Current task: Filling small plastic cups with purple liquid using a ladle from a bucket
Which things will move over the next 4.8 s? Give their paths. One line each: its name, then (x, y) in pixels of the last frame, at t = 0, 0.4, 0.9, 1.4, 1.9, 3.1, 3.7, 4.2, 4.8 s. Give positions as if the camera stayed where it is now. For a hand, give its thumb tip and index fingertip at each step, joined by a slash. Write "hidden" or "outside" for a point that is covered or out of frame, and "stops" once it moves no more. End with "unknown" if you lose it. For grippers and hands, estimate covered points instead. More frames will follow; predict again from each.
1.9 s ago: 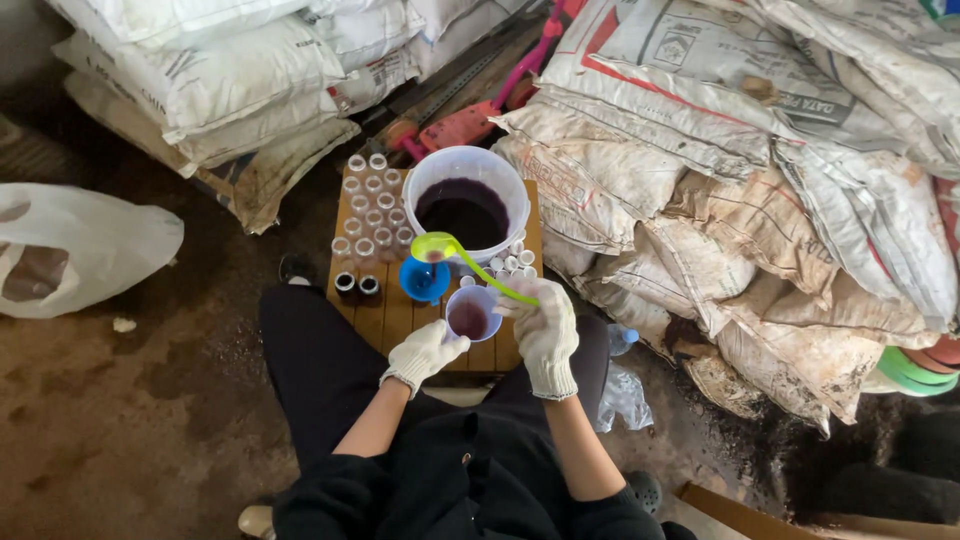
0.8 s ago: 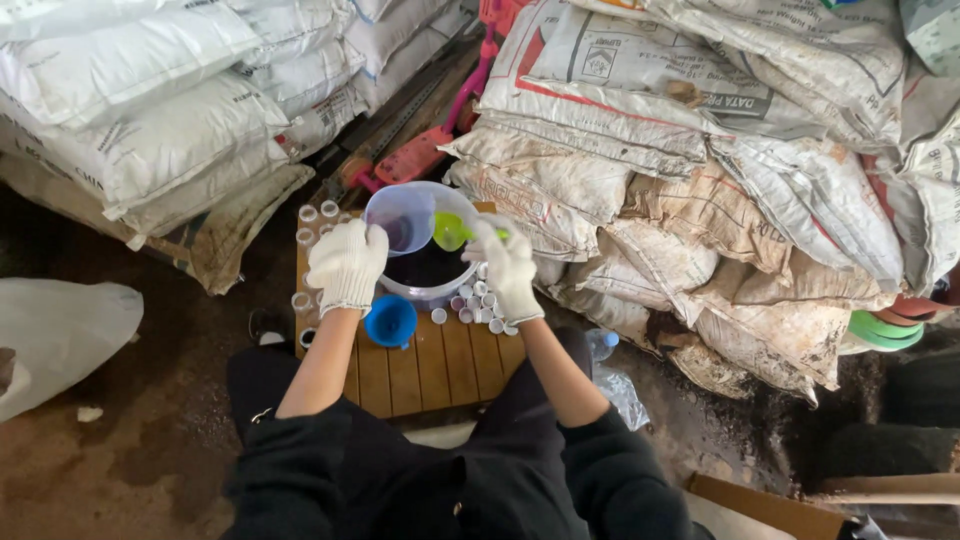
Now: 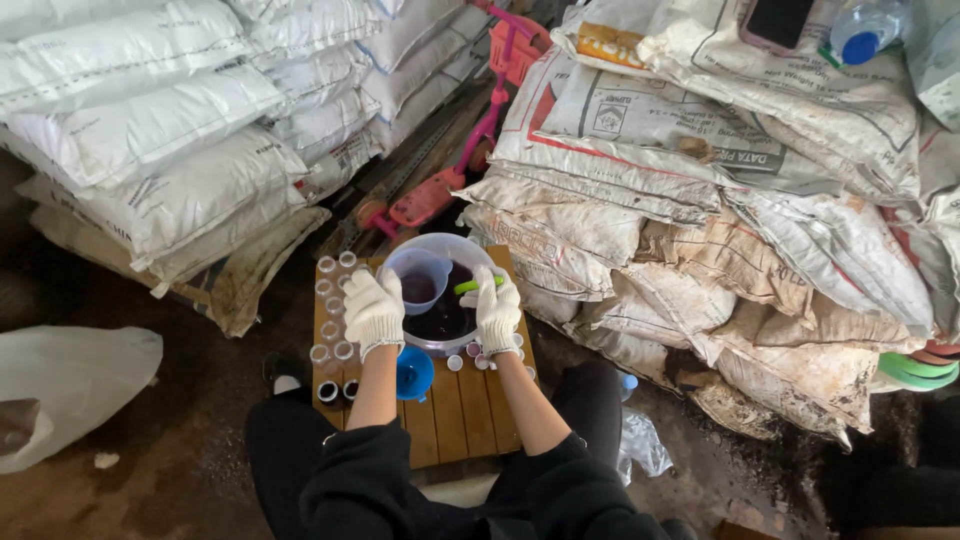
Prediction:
green plastic ladle: (465, 287) (465, 303) (475, 278) (479, 281) (483, 283) (459, 313) (457, 314) (457, 305) (471, 301)
left hand: (388, 270)/(364, 278) (391, 274)/(362, 282) (390, 277)/(368, 287) (390, 278)/(373, 287) stops

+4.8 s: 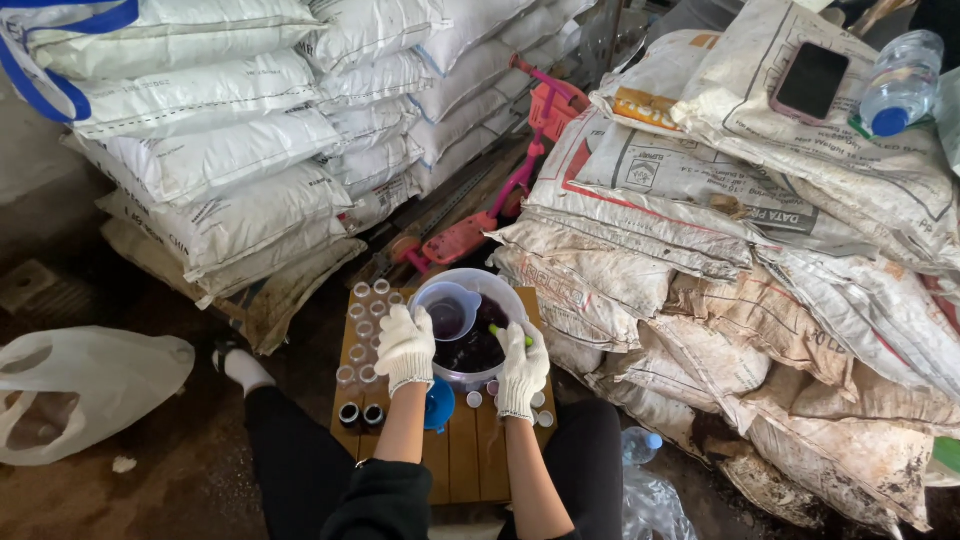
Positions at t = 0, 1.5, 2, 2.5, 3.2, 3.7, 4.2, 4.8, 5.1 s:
green plastic ladle: (498, 333) (491, 351) (504, 325) (502, 344) (520, 292) (490, 354) (527, 310) (508, 307) (490, 346)
right hand: (510, 317)/(515, 315) (527, 338)/(524, 342) (518, 338)/(519, 331) (549, 331)/(550, 328) (541, 331)/(544, 319) (531, 347)/(539, 338) (571, 330)/(571, 324) (528, 345)/(529, 335) (521, 348)/(520, 339)

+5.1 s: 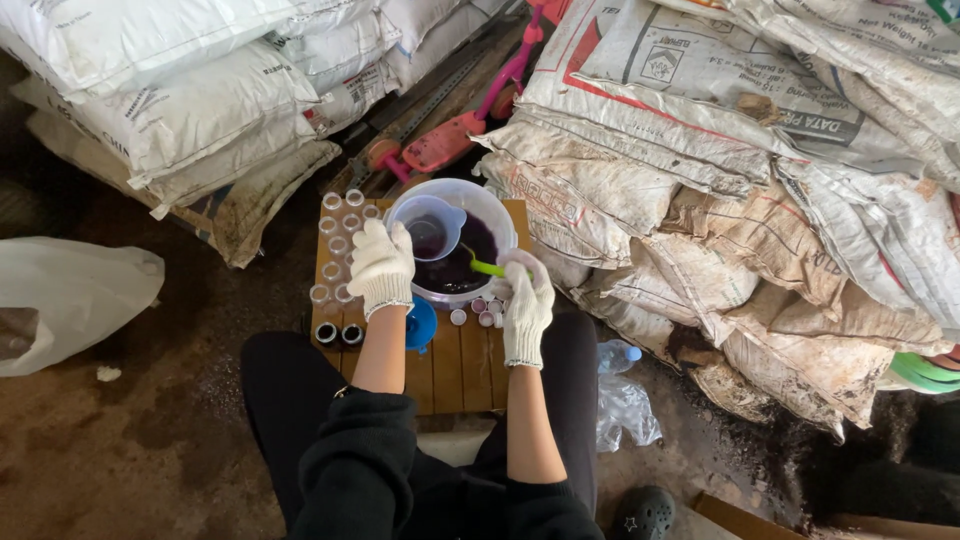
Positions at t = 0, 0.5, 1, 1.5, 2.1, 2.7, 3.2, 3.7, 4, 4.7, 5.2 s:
green plastic ladle: (477, 264) (504, 248) (530, 193) (496, 227) (503, 267) (498, 232) (495, 169) (509, 191) (497, 234) (477, 270) (479, 268)
right hand: (510, 267)/(510, 257) (565, 255)/(563, 246) (578, 265)/(582, 249) (527, 263)/(522, 248) (567, 260)/(568, 252) (558, 252)/(562, 248) (548, 269)/(554, 253) (550, 261)/(554, 254) (513, 261)/(517, 251) (485, 266)/(483, 254) (485, 265)/(483, 259)

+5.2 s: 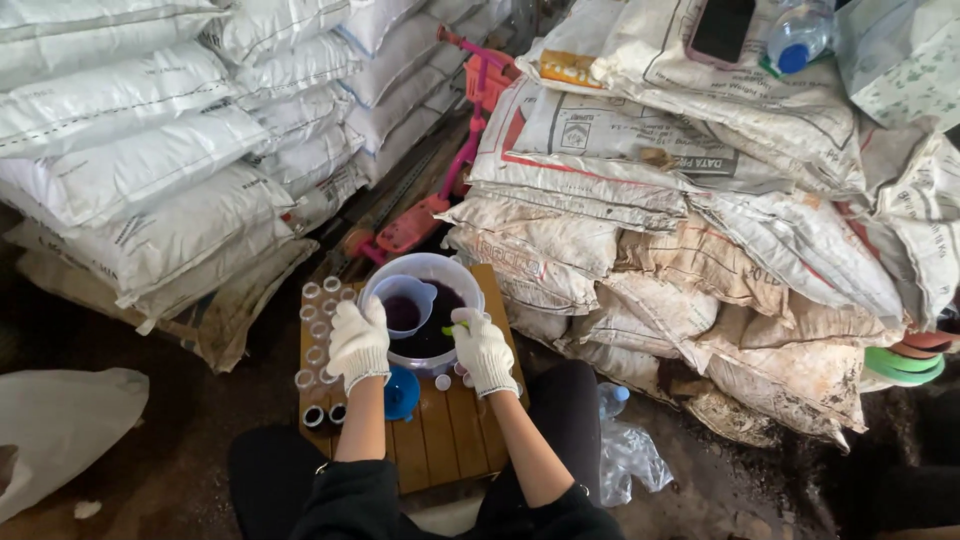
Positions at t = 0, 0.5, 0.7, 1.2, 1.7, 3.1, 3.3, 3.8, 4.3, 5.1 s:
green plastic ladle: (449, 330) (447, 336) (446, 337) (459, 336) (445, 331) (443, 328) (442, 319) (459, 328) (454, 316) (471, 299)
right hand: (453, 326)/(451, 321) (452, 332)/(451, 325) (451, 332)/(450, 328) (438, 342)/(442, 331) (445, 331)/(446, 322) (467, 322)/(472, 313) (467, 329)/(470, 318) (475, 326)/(477, 320) (459, 332)/(462, 323) (503, 313)/(506, 304)

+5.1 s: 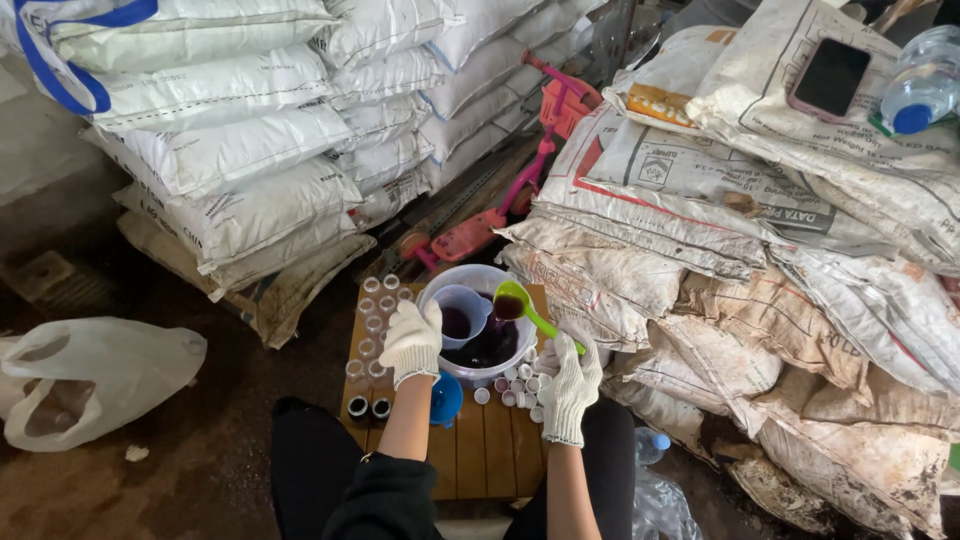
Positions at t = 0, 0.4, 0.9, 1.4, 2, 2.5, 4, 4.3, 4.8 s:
green plastic ladle: (531, 315) (522, 314) (511, 345) (514, 317) (518, 319) (506, 346) (503, 350) (516, 332) (542, 297)
right hand: (562, 334)/(565, 325) (548, 328)/(551, 321) (528, 338)/(533, 334) (543, 331)/(543, 323) (536, 339)/(537, 326) (524, 349)/(530, 343) (528, 348)/(535, 345) (559, 340)/(562, 334) (579, 333)/(582, 320)

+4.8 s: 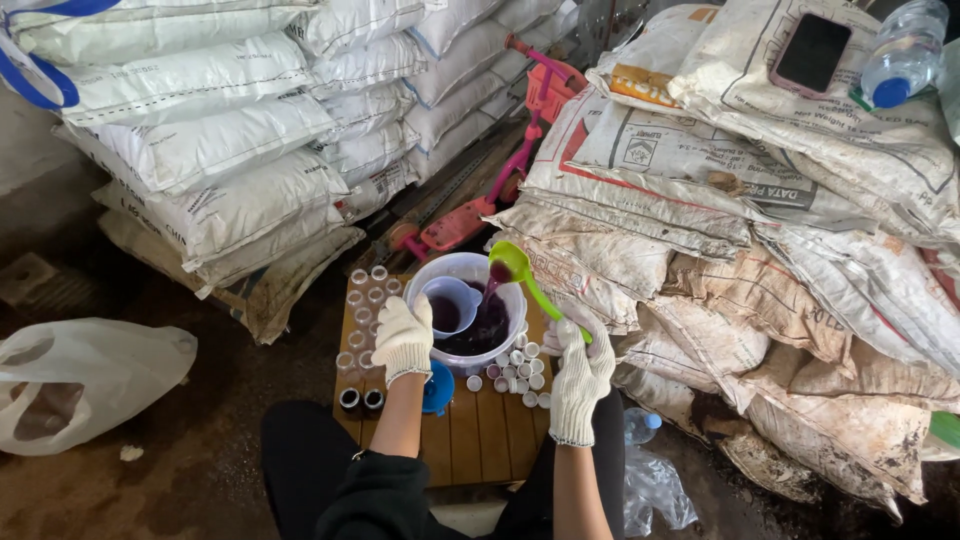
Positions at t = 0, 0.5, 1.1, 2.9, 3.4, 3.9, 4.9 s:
green plastic ladle: (530, 283) (518, 304) (508, 324) (503, 322) (527, 299) (512, 299) (522, 306)
right hand: (567, 318)/(570, 305) (536, 324)/(538, 311) (516, 337)/(519, 326) (535, 332)/(537, 325) (560, 320)/(564, 309) (530, 324)/(533, 310) (554, 324)/(559, 315)

